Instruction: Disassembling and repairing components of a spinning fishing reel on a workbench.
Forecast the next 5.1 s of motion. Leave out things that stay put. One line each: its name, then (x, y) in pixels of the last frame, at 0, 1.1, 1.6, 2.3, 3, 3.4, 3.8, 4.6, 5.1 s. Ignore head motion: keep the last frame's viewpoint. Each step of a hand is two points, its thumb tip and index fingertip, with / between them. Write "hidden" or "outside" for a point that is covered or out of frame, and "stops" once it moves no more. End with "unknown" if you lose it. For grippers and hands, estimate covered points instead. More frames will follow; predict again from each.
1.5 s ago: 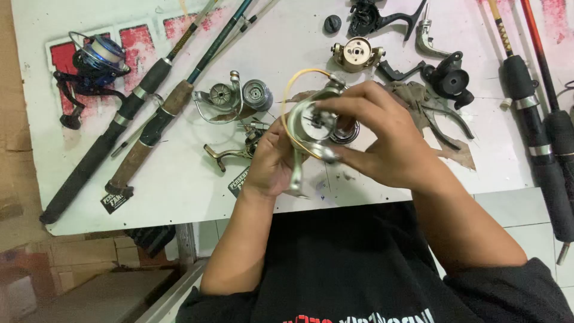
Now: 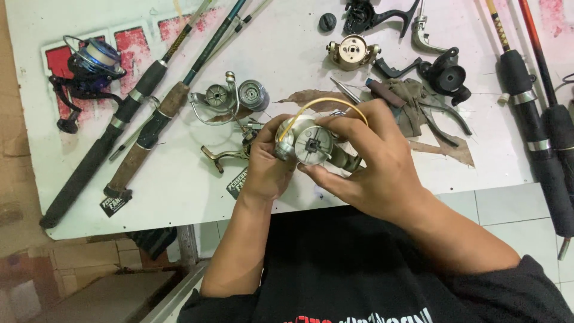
silver reel rotor with gold bail wire: (316, 144) (313, 148) (312, 142) (345, 126) (344, 133) (342, 138) (344, 135) (336, 136) (372, 115)
silver reel body with shaft: (289, 142) (286, 144) (284, 141) (295, 143) (296, 149) (296, 152) (302, 154) (289, 148) (270, 148)
left hand: (302, 155)/(290, 118) (299, 160)/(291, 121) (296, 153)/(290, 118) (302, 158)/(294, 127) (314, 168)/(305, 132) (317, 171)/(308, 135) (318, 168)/(315, 140) (308, 165)/(297, 129) (284, 163)/(268, 130)
right hand: (309, 164)/(324, 122) (308, 169)/(310, 125) (311, 163)/(309, 118) (339, 159)/(339, 120) (341, 169)/(338, 128) (333, 175)/(332, 140) (349, 164)/(346, 124) (328, 172)/(329, 127) (373, 152)/(368, 97)

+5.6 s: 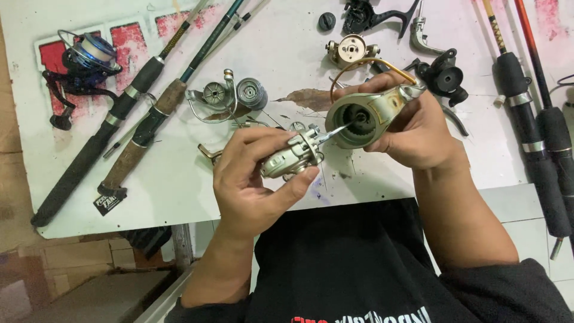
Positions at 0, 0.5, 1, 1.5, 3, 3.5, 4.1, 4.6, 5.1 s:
silver reel rotor with gold bail wire: (364, 117) (356, 121) (351, 123) (351, 123) (304, 149) (303, 152) (303, 157) (301, 150) (298, 153)
silver reel body with shaft: (291, 157) (310, 156) (312, 155) (300, 142) hidden hidden hidden hidden hidden
left hand: (314, 174)/(291, 140) (331, 167)/(313, 133) (335, 167)/(315, 133) (324, 160)/(307, 123) (286, 148)/(288, 113) (281, 154)/(288, 118) (289, 151)/(285, 123) (272, 148)/(288, 111) (271, 132)/(284, 104)
right hand: (371, 150)/(364, 92) (360, 160)/(353, 96) (356, 161)/(346, 103) (346, 164)/(350, 106) (302, 170)/(315, 126) (301, 173)/(317, 133) (298, 174)/(316, 140) (301, 171)/(306, 126) (298, 171)/(307, 128)

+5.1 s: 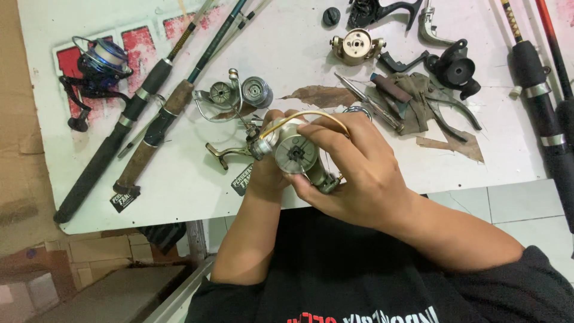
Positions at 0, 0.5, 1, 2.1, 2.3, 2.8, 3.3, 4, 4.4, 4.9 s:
silver reel rotor with gold bail wire: (297, 152) (297, 150) (290, 150) (294, 162) (296, 156) (294, 156) (290, 146) (288, 139) (286, 141) (283, 141)
left hand: (272, 131)/(285, 103) (271, 122)/(283, 102) (269, 127)/(280, 114) (272, 109)/(281, 120) (265, 107)/(278, 115) (260, 110)/(274, 115) (261, 107)/(278, 114) (263, 106)/(280, 108) (261, 107)/(276, 108) (253, 108)/(273, 111)
right hand: (297, 169)/(304, 126) (298, 169)/(306, 127) (292, 168)/(296, 128) (289, 182)/(306, 141) (294, 175)/(308, 133) (292, 174)/(304, 132) (290, 163)/(296, 122) (287, 157)/(294, 117) (289, 162)/(290, 121) (286, 159)/(286, 121)

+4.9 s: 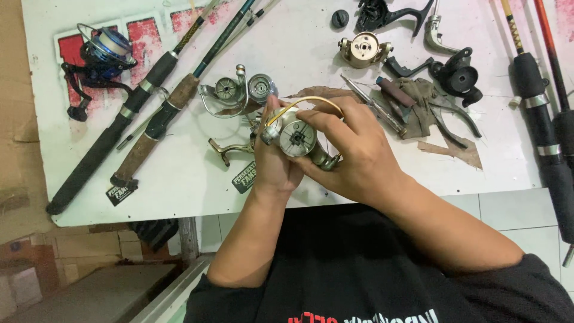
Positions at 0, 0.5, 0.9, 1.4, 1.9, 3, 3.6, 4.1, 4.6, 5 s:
silver reel rotor with gold bail wire: (298, 136) (313, 139) (314, 140) (315, 136) (312, 145) (316, 145) (316, 143) (315, 145) (311, 143) (310, 147)
silver reel body with shaft: hidden (288, 126) (301, 148) (303, 147) hidden hidden hidden hidden hidden hidden
left hand: (267, 103)/(286, 107) (288, 139)/(296, 110) (295, 137)/(301, 106) (294, 134)/(300, 107) (299, 146)/(290, 116) (303, 149)/(293, 122) (302, 145)/(292, 114) (298, 143)/(291, 116) (299, 148)/(288, 122) (302, 157)/(279, 125)
right hand: (298, 155)/(303, 116) (313, 161)/(311, 111) (309, 162)/(310, 112) (312, 157)/(316, 111) (301, 165)/(318, 118) (303, 161)/(325, 117) (307, 160)/(325, 118) (304, 163)/(323, 118) (295, 163)/(317, 116) (296, 167)/(316, 119)

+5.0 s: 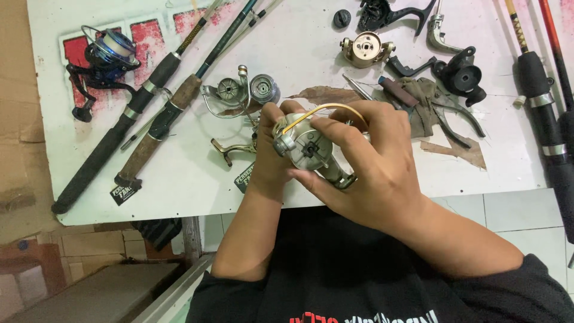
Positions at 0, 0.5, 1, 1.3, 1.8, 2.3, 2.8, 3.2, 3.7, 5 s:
silver reel rotor with gold bail wire: (309, 147) (308, 149) (306, 152) (304, 151) (306, 143) (312, 146) (320, 127) (322, 133) (361, 116) (319, 141)
silver reel body with shaft: hidden hidden hidden hidden hidden (288, 135) (284, 130) (281, 131) (284, 131) (299, 151)
left hand: (302, 157)/(278, 125) (303, 158)/(281, 126) (303, 159)/(282, 125) (299, 146)/(286, 126) (298, 143)/(282, 119) (291, 152)/(286, 122) (290, 149)/(293, 107) (290, 144)/(290, 114) (296, 153)/(281, 110) (284, 115)/(303, 87)
right hand: (295, 167)/(315, 119) (299, 169)/(313, 120) (299, 170)/(309, 125) (302, 169)/(306, 123) (300, 164)/(306, 118) (302, 166)/(317, 119) (314, 156)/(331, 100) (315, 159)/(329, 108) (357, 154)/(364, 88) (319, 158)/(321, 112)

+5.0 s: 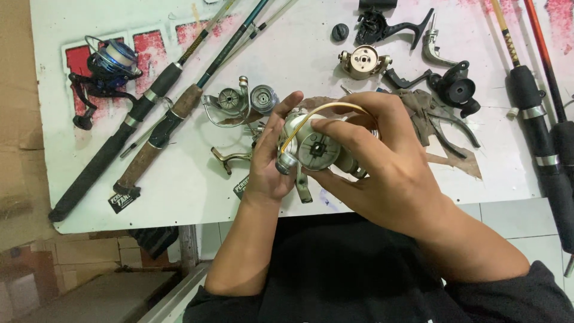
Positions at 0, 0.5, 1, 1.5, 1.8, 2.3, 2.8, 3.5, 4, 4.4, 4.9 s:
silver reel rotor with gold bail wire: (317, 147) (313, 142) (311, 141) (310, 143) (309, 142) (309, 144) (309, 140) (306, 141) (307, 143) (309, 138) (358, 116)
silver reel body with shaft: (297, 157) (298, 158) (300, 162) (298, 165) (297, 166) (294, 166) (296, 167) (295, 166) (294, 165) (295, 161) (304, 127)
left hand: (281, 122)/(300, 96) (278, 127)/(301, 93) (279, 121)/(305, 95) (286, 133)/(304, 95) (286, 131)/(308, 96) (286, 123)/(307, 99) (278, 114)/(306, 100) (271, 117)/(304, 107) (273, 118)/(301, 110) (272, 114)/(299, 108) (314, 146)/(302, 113)
right hand: (316, 163)/(318, 119) (308, 157)/(313, 114) (310, 156)/(311, 115) (314, 157)/(309, 120) (314, 158)/(307, 121) (318, 159)/(305, 123) (312, 157)/(305, 118) (309, 159)/(301, 116) (310, 159)/(302, 117) (307, 154)/(306, 113) (332, 153)/(341, 94)

